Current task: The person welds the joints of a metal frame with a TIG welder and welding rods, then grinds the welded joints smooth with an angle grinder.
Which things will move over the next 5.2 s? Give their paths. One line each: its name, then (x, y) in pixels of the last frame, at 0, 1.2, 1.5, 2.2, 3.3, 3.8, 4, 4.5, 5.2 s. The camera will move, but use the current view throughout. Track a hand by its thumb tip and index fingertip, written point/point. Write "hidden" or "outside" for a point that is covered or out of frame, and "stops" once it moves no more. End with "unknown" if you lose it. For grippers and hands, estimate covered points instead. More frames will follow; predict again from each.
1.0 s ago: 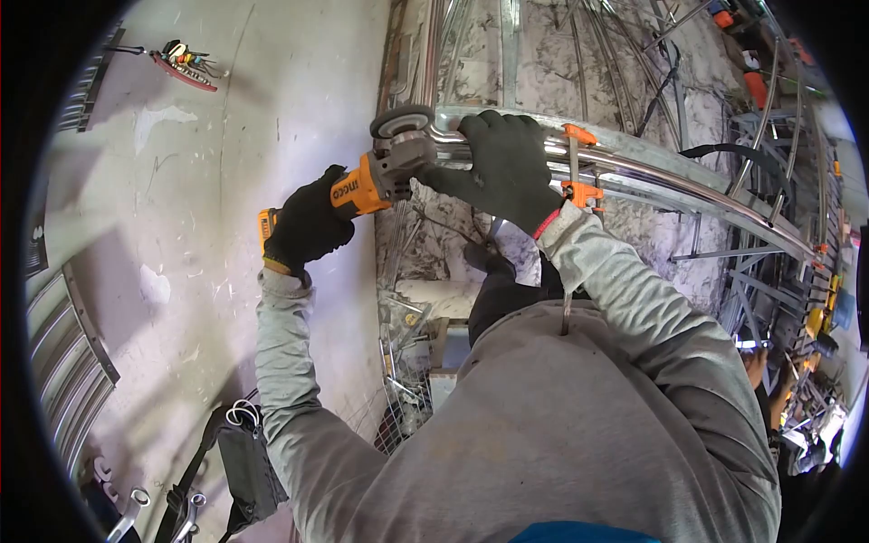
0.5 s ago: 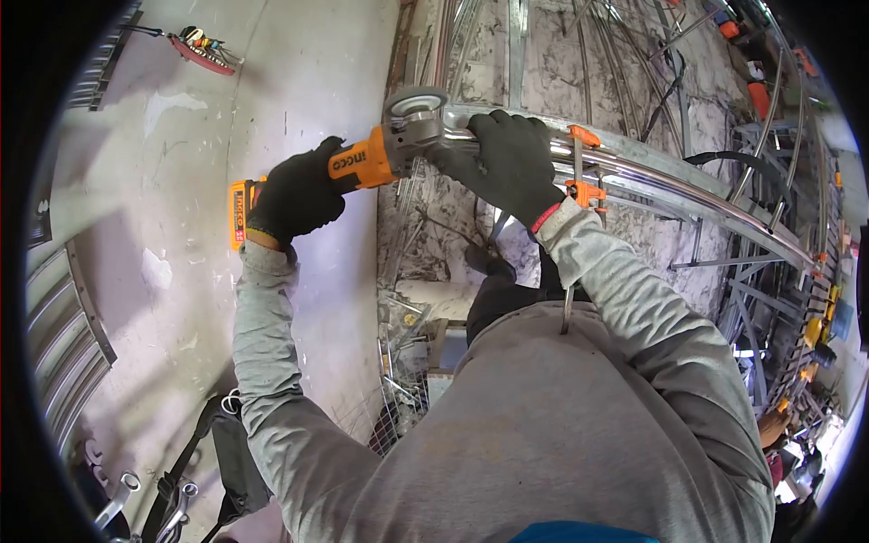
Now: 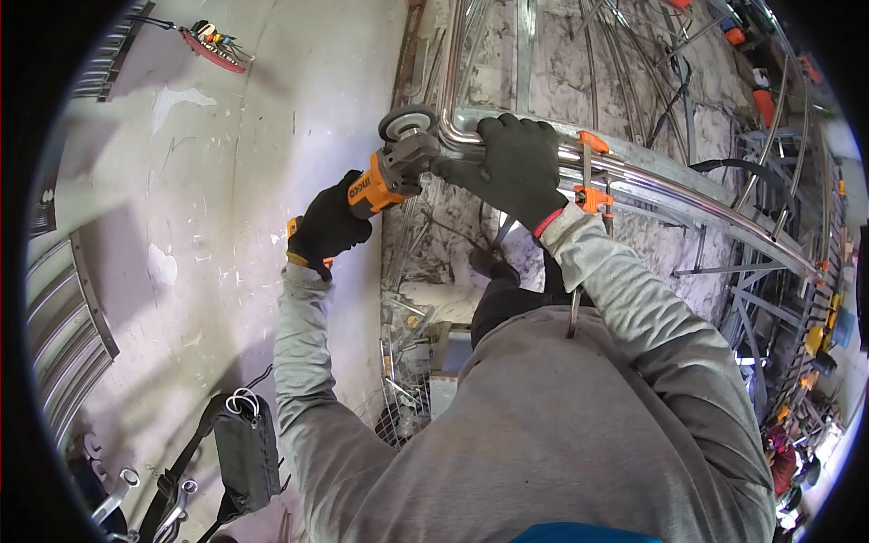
orange and black cordless angle grinder: (361, 198) (369, 177) (367, 190) (415, 206) (393, 205) (393, 237) (418, 254) (410, 305) (623, 367)
left hand: (366, 222)/(370, 187) (365, 184)/(371, 144) (367, 202)/(365, 160) (428, 232)/(428, 208) (413, 231)/(401, 198) (412, 256)/(402, 233) (442, 271)/(436, 260) (439, 313)/(434, 307) (648, 378)/(639, 304)
right hand: (442, 173)/(483, 135) (495, 241)/(503, 175) (499, 242)/(506, 178) (474, 219)/(472, 163) (471, 224)/(464, 175) (453, 267)/(443, 246) (430, 268)/(424, 257) (413, 308)/(412, 287) (615, 410)/(587, 358)

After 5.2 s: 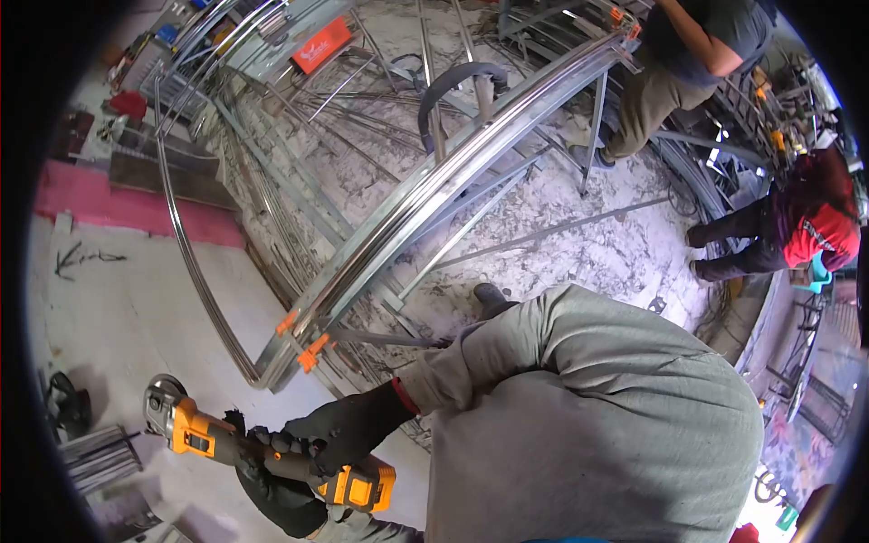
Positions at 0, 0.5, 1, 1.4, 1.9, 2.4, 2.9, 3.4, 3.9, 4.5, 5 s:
orange and black cordless angle grinder: (258, 452) (379, 190) (634, 201) (666, 241) (660, 241) (683, 244) (730, 215) (756, 141) (757, 111) (751, 67) (727, 64)
left hand: (239, 455)/(248, 420) (402, 214)/(388, 221) (463, 100)/(458, 75) (526, 71)/(519, 62) (503, 95)/(495, 92) (576, 80)/(563, 71) (595, 67)/(574, 48) (582, 65)/(562, 54) (586, 61)/(568, 50) (618, 58)/(601, 55) (638, 122)/(621, 120)
right hand: (319, 469)/(298, 448) (396, 279)/(362, 234) (604, 222)/(607, 202) (654, 250)/(654, 249) (651, 252)/(654, 251) (672, 254)/(677, 255) (719, 214)/(719, 216) (758, 147)/(748, 142) (748, 113)/(747, 112) (752, 74)/(753, 69) (731, 69)/(730, 64)

